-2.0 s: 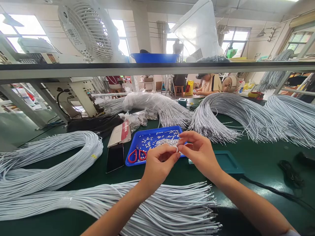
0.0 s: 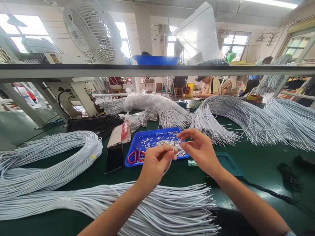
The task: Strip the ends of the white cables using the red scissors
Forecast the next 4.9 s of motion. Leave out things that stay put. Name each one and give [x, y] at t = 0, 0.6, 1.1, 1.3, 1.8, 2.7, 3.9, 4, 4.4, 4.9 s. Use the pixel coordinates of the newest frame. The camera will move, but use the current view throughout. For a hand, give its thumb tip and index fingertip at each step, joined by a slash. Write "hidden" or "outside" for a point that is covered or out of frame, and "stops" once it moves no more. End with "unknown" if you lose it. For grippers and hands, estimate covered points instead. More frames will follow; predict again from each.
single white cable: [171, 161] [174, 162] [176, 159] [176, 161] [176, 160] [173, 161] [179, 155] [179, 155] [178, 155] [176, 157]
left hand: [175, 151]/[177, 158] [178, 154]/[178, 167] [179, 154]/[182, 163] [180, 154]/[181, 161] [181, 154]/[181, 165] [177, 150]/[179, 160] [180, 156]/[182, 164] [180, 156]/[183, 164] [180, 155]/[183, 162] [179, 153]/[181, 160]
right hand: [181, 144]/[179, 137] [177, 152]/[180, 141] [178, 152]/[181, 144] [184, 149]/[180, 140] [178, 152]/[180, 143] [185, 146]/[172, 144] [182, 151]/[181, 147] [183, 152]/[182, 146] [185, 148]/[181, 143] [185, 148]/[182, 142]

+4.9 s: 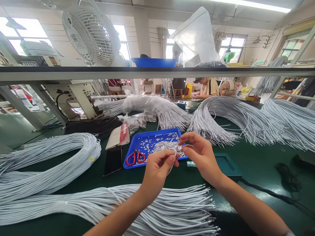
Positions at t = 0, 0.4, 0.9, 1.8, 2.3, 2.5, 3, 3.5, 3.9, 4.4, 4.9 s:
single white cable: [175, 157] [175, 157] [174, 156] [173, 164] [169, 153] [165, 167] [166, 165] [171, 150] [162, 166] [164, 167] [169, 166]
left hand: [178, 154]/[180, 160] [178, 153]/[180, 161] [177, 153]/[179, 158] [179, 154]/[179, 165] [168, 151]/[171, 155] [173, 150]/[174, 159] [175, 149]/[175, 160] [168, 149]/[170, 153] [173, 148]/[173, 157] [174, 149]/[175, 159] [176, 148]/[177, 141]
right hand: [183, 149]/[180, 142] [180, 149]/[177, 142] [178, 150]/[177, 139] [180, 151]/[181, 153] [175, 150]/[175, 145] [177, 147]/[172, 141] [176, 145]/[174, 149] [174, 146]/[172, 148] [176, 146]/[172, 146] [177, 147]/[173, 150] [182, 146]/[180, 149]

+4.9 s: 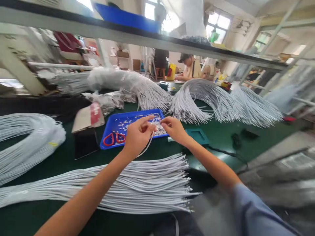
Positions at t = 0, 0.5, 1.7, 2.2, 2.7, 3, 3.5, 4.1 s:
straight bundle of white cables: [108, 184] [108, 184] [108, 184] [108, 184] [108, 184] [108, 184] [125, 182] [70, 195]
single white cable: [149, 142] [166, 149] [161, 148] hidden hidden hidden hidden hidden
left hand: [156, 125]/[157, 119] [168, 144]/[169, 139] [162, 139]/[163, 135] [184, 167]/[182, 170] [193, 175]/[193, 169] outside/[193, 208] [159, 201]/[159, 166] [166, 177]/[158, 152]
right hand: [162, 124]/[160, 127] [179, 141]/[180, 140] [181, 130]/[179, 131] unknown

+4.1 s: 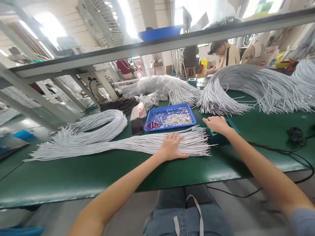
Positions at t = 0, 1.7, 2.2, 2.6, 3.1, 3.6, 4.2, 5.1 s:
red scissors: [153, 125] [153, 125] [160, 127] [145, 120] [138, 120] [139, 120] [139, 118] [203, 133]
blue tray of small metal parts: [170, 117] [175, 117] [176, 119] [178, 118] [180, 116] [179, 116] [175, 120] [174, 120]
left hand: [189, 157]/[183, 136] [165, 126]/[167, 126] [156, 128]/[156, 127] [145, 123]/[147, 119] [137, 125]/[137, 120] [139, 124]/[139, 120] [140, 123]/[139, 118] [187, 146]/[189, 139]
right hand: [204, 117]/[207, 122] [195, 111]/[196, 115] [197, 116]/[197, 119] unknown

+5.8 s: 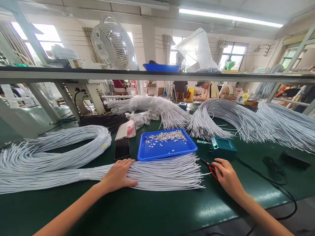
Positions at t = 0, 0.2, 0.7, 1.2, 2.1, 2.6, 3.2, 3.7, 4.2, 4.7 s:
red scissors: [211, 168] [222, 169] stops
straight bundle of white cables: [108, 173] [104, 174] [102, 188] [104, 187] [104, 209] [101, 205] [98, 209] [103, 165] [105, 165] [103, 167]
left hand: [137, 181]/[135, 160] [131, 191]/[134, 165] [156, 226]/[166, 177] [156, 225]/[173, 183] [153, 235]/[183, 205] outside/[181, 209] outside/[176, 217] [165, 150]/[170, 138] [175, 157]/[173, 145] [171, 175]/[172, 168]
right hand: [213, 164]/[208, 162] [191, 155]/[188, 154] [184, 156]/[181, 154] [184, 156]/[181, 155] [187, 153]/[184, 153] [188, 154]/[184, 154] [187, 155]/[184, 156] [189, 162]/[184, 162] [189, 166]/[186, 165] [188, 157]/[187, 160]

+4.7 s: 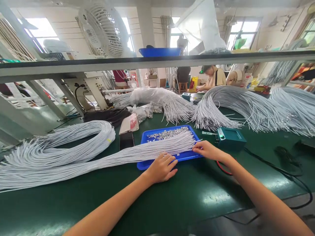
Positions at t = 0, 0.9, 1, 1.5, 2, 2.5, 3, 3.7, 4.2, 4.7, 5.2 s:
red scissors: [223, 167] [225, 166] [219, 160] [171, 136] [171, 142] [172, 144] [195, 145] [192, 142] [193, 143] [193, 143] [202, 136]
left hand: [176, 167]/[177, 161] [170, 158]/[170, 159] [171, 159]/[170, 159] [171, 160]/[171, 160] [170, 159]/[170, 160] [170, 158]/[170, 159] [168, 154]/[168, 155] [162, 151]/[160, 152] [147, 153]/[147, 153] [143, 153]/[144, 155] [167, 153]/[167, 158]
right hand: [192, 149]/[191, 152] [220, 162]/[221, 160] [213, 155]/[216, 156] [172, 136]/[171, 135] [171, 141]/[172, 140] [172, 142]/[172, 141] [191, 138]/[193, 138] [189, 143]/[191, 143] [190, 144]/[192, 144] [191, 143]/[193, 142] [203, 133]/[201, 136]

